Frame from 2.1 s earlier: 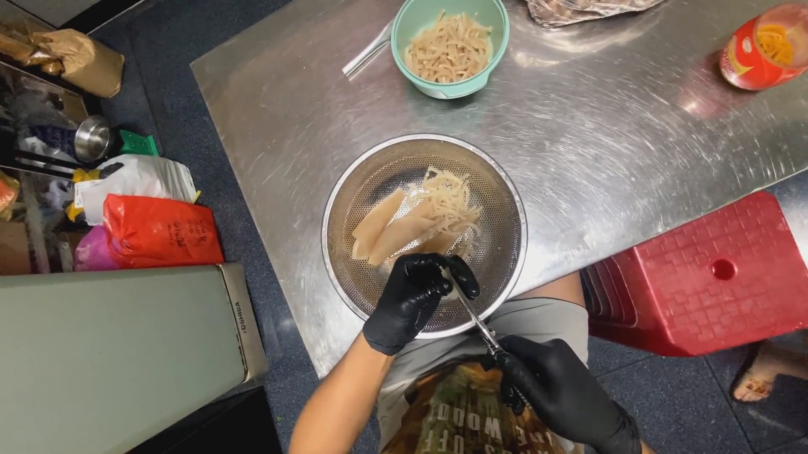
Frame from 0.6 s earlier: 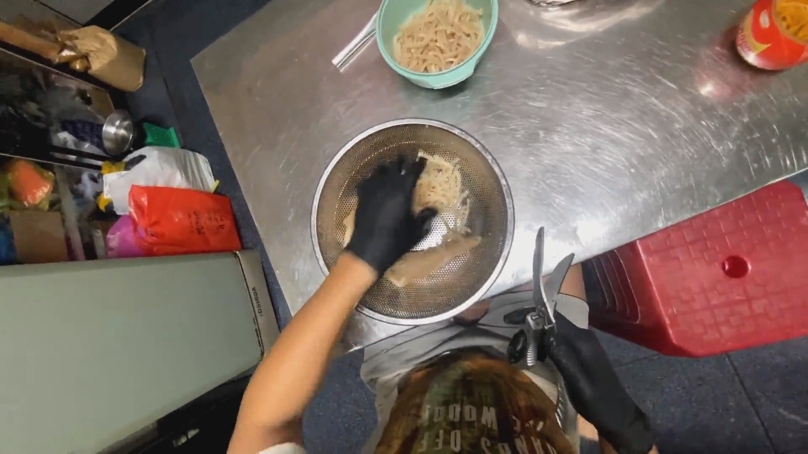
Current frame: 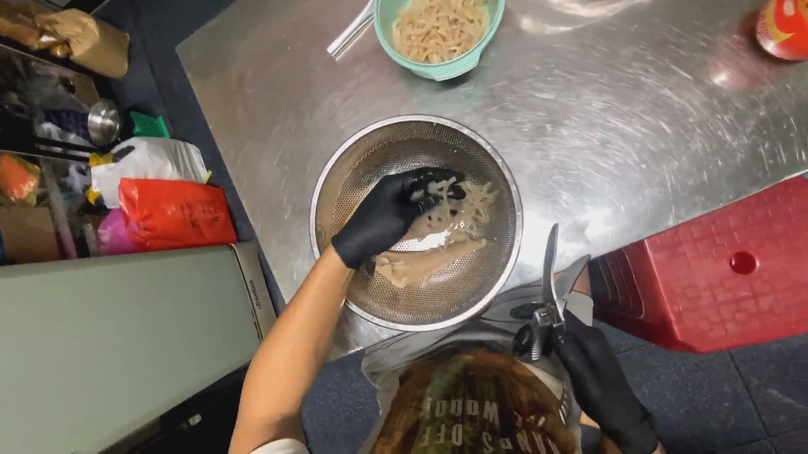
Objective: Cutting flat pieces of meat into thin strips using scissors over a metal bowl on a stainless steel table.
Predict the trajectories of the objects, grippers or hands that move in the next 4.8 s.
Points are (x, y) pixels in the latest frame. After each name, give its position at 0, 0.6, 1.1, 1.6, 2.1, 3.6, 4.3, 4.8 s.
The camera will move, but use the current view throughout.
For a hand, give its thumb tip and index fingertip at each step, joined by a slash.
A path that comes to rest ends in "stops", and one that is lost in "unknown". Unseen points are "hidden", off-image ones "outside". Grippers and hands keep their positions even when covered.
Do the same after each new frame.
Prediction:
metal kitchen scissors: (549, 310) (544, 308) (547, 311) (559, 316) (575, 320) (479, 224) (450, 238) (463, 235)
broad flat sheet of pale meat: (372, 218) (393, 210) (386, 218) (374, 210) (396, 212) (379, 246) (374, 255) (394, 252)
left hand: (440, 198)/(454, 175) (396, 229)/(404, 217) (362, 214)/(388, 183) (422, 223)/(400, 191) (373, 206)/(368, 195) (376, 253)/(350, 209) (371, 245)/(350, 214) (411, 253)/(403, 231)
right hand: (554, 330)/(521, 337) (553, 326)/(532, 346) (552, 327)/(530, 348) (570, 338)/(541, 336) (582, 330)/(545, 350) (407, 244)/(430, 220) (391, 271)/(404, 260) (412, 271)/(418, 253)

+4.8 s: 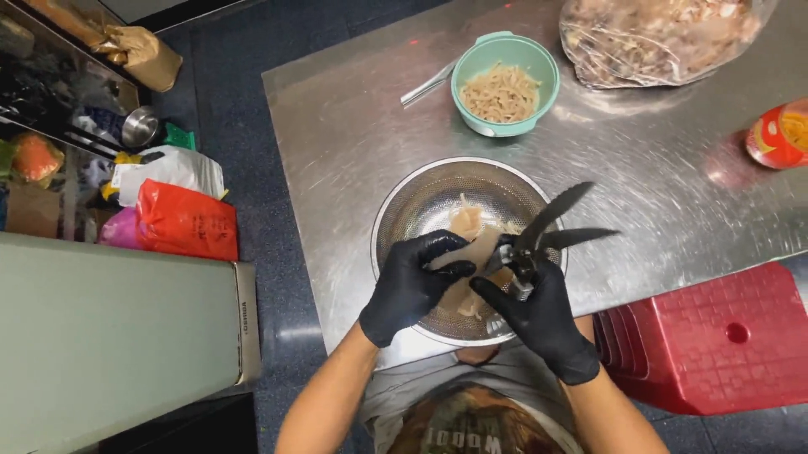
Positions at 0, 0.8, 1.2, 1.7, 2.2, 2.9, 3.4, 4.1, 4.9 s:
metal kitchen scissors: (525, 255) (527, 252) (500, 333) (484, 347) (477, 340) stops
broad flat sheet of pale meat: (465, 259) (458, 256) (441, 256) (448, 260) (442, 254) (443, 257) (446, 258) (450, 265) (442, 259)
left hand: (473, 266)/(470, 244) (438, 254)/(443, 242) (413, 245)/(427, 228) (417, 253)/(430, 236) (413, 246)/(422, 228) (415, 258)/(428, 237) (416, 253)/(427, 234) (421, 258)/(438, 239) (421, 259)/(431, 241)
right hand: (473, 281)/(481, 266) (478, 275)/(483, 283) (493, 357)/(467, 351) (472, 372)/(461, 368) (467, 367)/(457, 358) (470, 368)/(453, 360) (474, 373)/(460, 364) (470, 370)/(462, 367) (469, 365)/(457, 368)

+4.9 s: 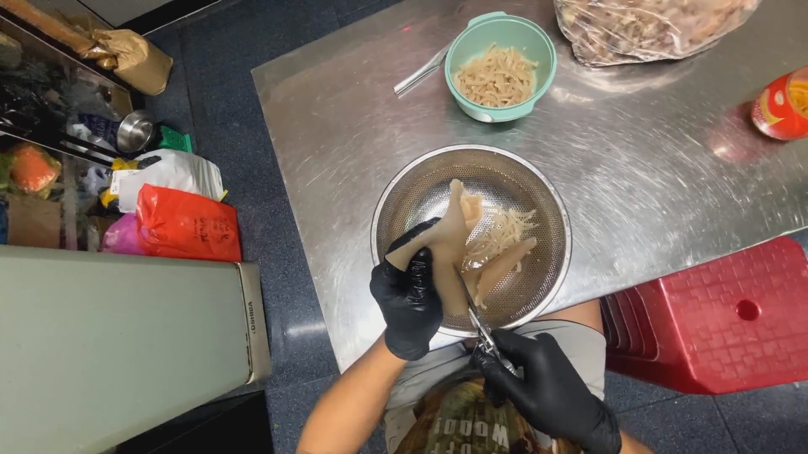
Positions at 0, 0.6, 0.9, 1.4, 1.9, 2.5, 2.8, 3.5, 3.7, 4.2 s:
metal kitchen scissors: (481, 333) (487, 327) (492, 321) (495, 316) (550, 305) (521, 307) (542, 316) (515, 278) (513, 276) (526, 316)
broad flat sheet of pale meat: (442, 250) (452, 266) (457, 273) (460, 279) (444, 266) (480, 312) (496, 333) (482, 299) (468, 295) (455, 265)
left hand: (421, 251)/(430, 232) (444, 261)/(457, 223) (458, 267)/(463, 241) (467, 276)/(477, 272) (453, 268)/(467, 238) (501, 330)/(506, 280) (520, 352)/(517, 303) (490, 293)/(479, 299) (491, 298)/(485, 285) (464, 264)/(473, 267)
right hand: (475, 355)/(463, 359) (479, 347)/(476, 359) (481, 339)/(477, 353) (488, 326)/(483, 344) (512, 331)/(500, 315) (497, 337)/(500, 329) (518, 335)/(523, 324) (478, 289)/(483, 294) (485, 284)/(494, 285) (516, 340)/(504, 332)

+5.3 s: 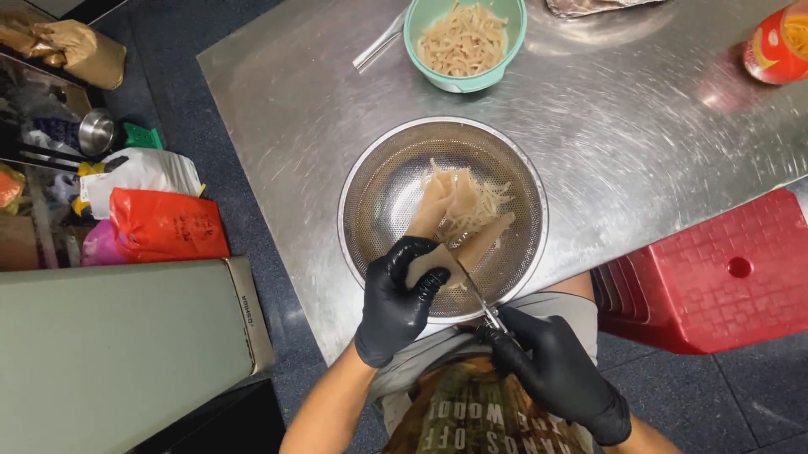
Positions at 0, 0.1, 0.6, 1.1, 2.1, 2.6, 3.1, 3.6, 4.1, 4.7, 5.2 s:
broad flat sheet of pale meat: (433, 265) (433, 266) (438, 273) (448, 278) (445, 271) (448, 269) (447, 267) (457, 276) (452, 267) stops
left hand: (445, 267)/(447, 261) (444, 268)/(447, 261) (448, 270)/(452, 278) (462, 279)/(460, 287) (463, 271)/(452, 286) (464, 271)/(458, 279) (466, 267)/(465, 277) (457, 260)/(464, 270) (444, 252)/(439, 278) (441, 254)/(435, 282) (444, 257)/(434, 285)
right hand: (489, 335)/(469, 318) (488, 335)/(469, 317) (492, 339)/(481, 334) (490, 331)/(481, 339) (490, 336)/(493, 350) (497, 327)/(495, 348) (489, 334)/(480, 340) (494, 331)/(483, 338) (492, 336)/(481, 342) (493, 337)/(481, 346) (491, 335)/(492, 350)

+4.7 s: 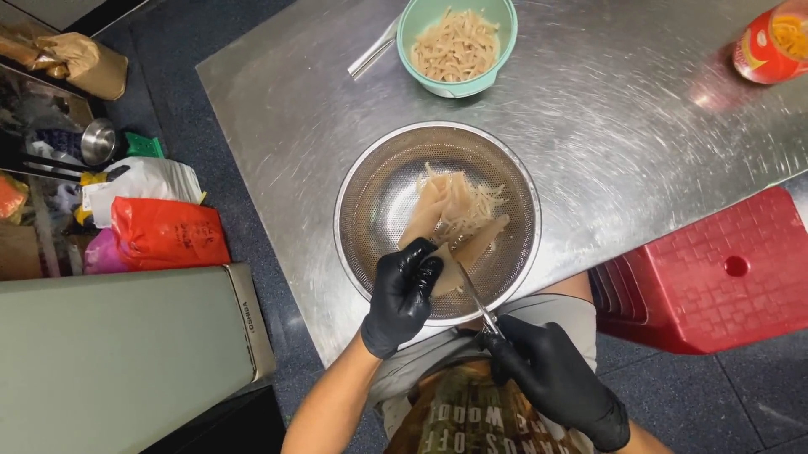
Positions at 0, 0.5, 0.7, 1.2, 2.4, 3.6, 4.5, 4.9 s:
broad flat sheet of pale meat: (446, 270) (448, 272) (449, 273) (458, 283) (451, 276) (451, 276) (445, 270) (452, 276)
left hand: (435, 257)/(430, 285) (438, 260)/(428, 288) (444, 262)/(432, 290) (452, 268)/(436, 296) (441, 262)/(426, 290) (442, 261)/(431, 290) (435, 256)/(429, 283) (442, 262)/(438, 284)
right hand: (489, 340)/(478, 348) (487, 337)/(489, 352) (487, 336)/(489, 350) (489, 335)/(492, 350) (488, 338)/(486, 351) (487, 338)/(494, 358) (494, 343)/(482, 349) (486, 338)/(492, 354)

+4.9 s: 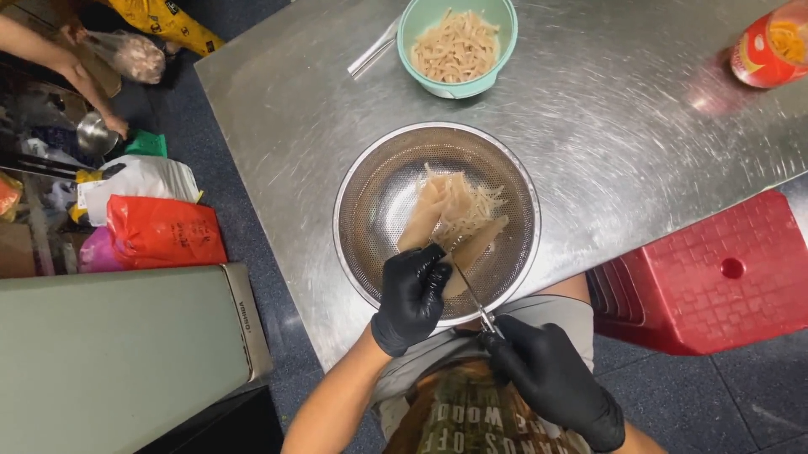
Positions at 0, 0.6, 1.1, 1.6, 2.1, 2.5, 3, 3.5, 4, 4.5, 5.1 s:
metal kitchen scissors: (486, 317) (488, 314) (484, 324) (484, 319) (487, 315) (488, 319) (486, 317) (488, 312) (485, 317) (485, 316) (504, 313)
left hand: (442, 263)/(438, 285) (450, 266)/(438, 292) (440, 256)/(440, 279) (437, 268)/(433, 285) (446, 271)/(435, 292) (435, 263)/(427, 288) (440, 267)/(435, 285) (457, 263)/(440, 287) (450, 260)/(443, 262) (449, 256)/(452, 194) (441, 271)/(439, 292)
right hand: (486, 339)/(491, 356) (489, 335)/(494, 352) (488, 345)/(486, 357) (487, 341)/(495, 361) (489, 337)/(493, 355) (491, 340)/(485, 356) (489, 341)/(495, 360) (490, 334)/(497, 360) (487, 338)/(493, 356) (489, 339)/(498, 360) (498, 334)/(488, 336)

